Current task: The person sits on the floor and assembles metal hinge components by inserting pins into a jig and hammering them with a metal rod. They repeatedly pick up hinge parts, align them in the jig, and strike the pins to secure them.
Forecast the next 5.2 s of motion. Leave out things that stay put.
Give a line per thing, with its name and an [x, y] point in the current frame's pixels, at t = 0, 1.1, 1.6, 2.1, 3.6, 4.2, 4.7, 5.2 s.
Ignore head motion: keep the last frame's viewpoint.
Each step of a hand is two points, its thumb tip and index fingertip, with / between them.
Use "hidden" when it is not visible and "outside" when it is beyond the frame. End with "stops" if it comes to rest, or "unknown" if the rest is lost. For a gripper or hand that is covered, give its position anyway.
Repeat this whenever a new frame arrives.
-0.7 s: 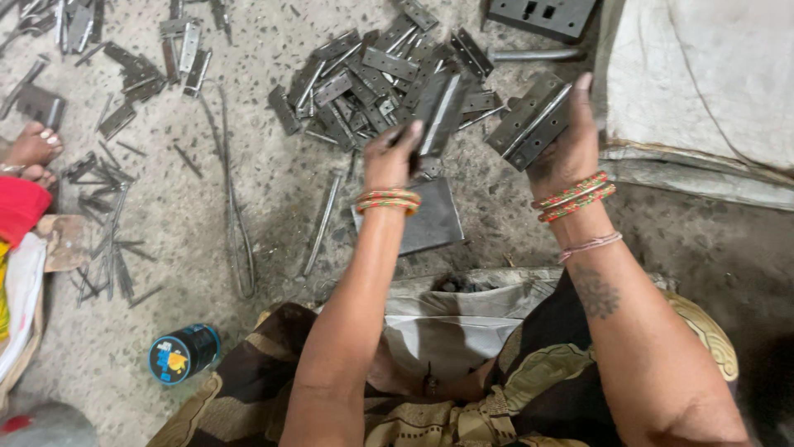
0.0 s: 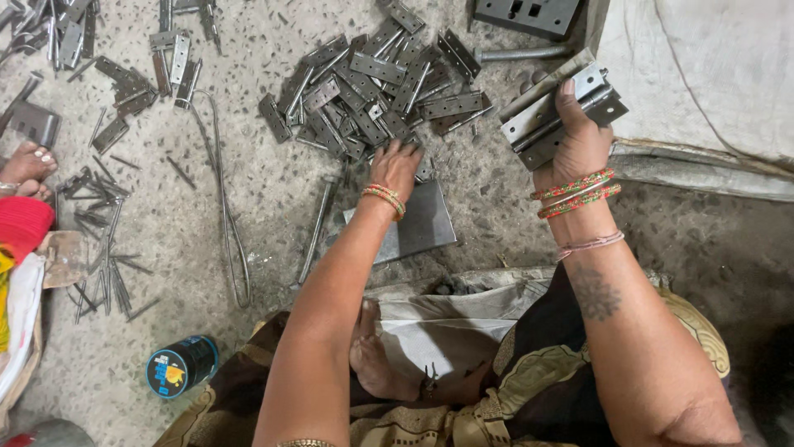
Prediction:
stack of metal hinges: [558, 109] [553, 115] [548, 117] [548, 119] [521, 123] [556, 111] [563, 116] [553, 119]
steel butt hinge: [418, 166] [415, 197] [412, 199] [415, 201] [524, 132] [558, 114] [566, 120] [556, 123]
steel butt hinge: hidden [393, 152] [393, 152] [393, 152] hidden hidden [367, 126] [392, 191]
left hand: [409, 159]/[424, 142] [396, 211]/[404, 182] [401, 212]/[402, 196] [418, 221]/[399, 198] [402, 153]/[393, 145] [389, 161]/[387, 146] [362, 143]/[369, 140] [393, 219]/[380, 209]
right hand: [566, 82]/[568, 79] [556, 93]/[563, 85] [550, 93]/[559, 85] [550, 92]/[559, 87] [547, 96]/[531, 89] [588, 81]/[575, 77] [579, 93]/[570, 84] [561, 101]/[561, 94]

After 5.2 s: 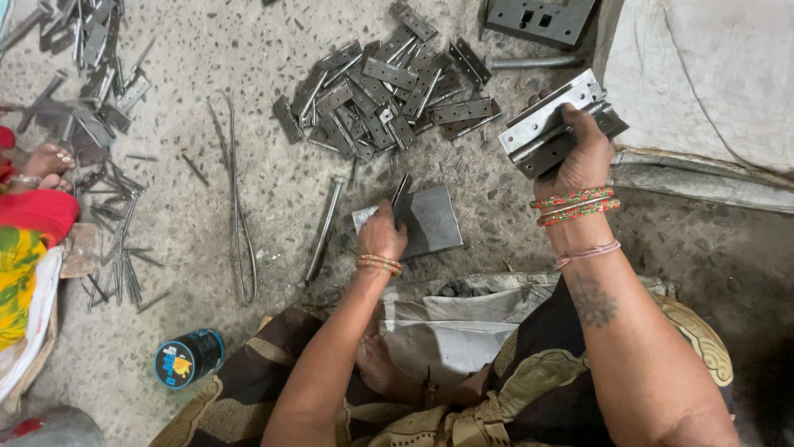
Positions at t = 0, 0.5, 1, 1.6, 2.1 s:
stack of metal hinges: [561, 127] [556, 128] [544, 132] [571, 123] [620, 129]
steel butt hinge: [563, 130] [559, 130] [546, 136] hidden hidden
steel butt hinge: [399, 195] [403, 198] [414, 151] [572, 129] [619, 135]
left hand: [400, 223]/[388, 212] [415, 211]/[390, 202] [411, 169]/[411, 158] [432, 176]/[427, 168] [447, 160]/[442, 147]
right hand: [569, 109]/[569, 102] [564, 109]/[566, 103] [561, 97]/[554, 98] [583, 91]/[586, 102] [648, 97]/[632, 98]

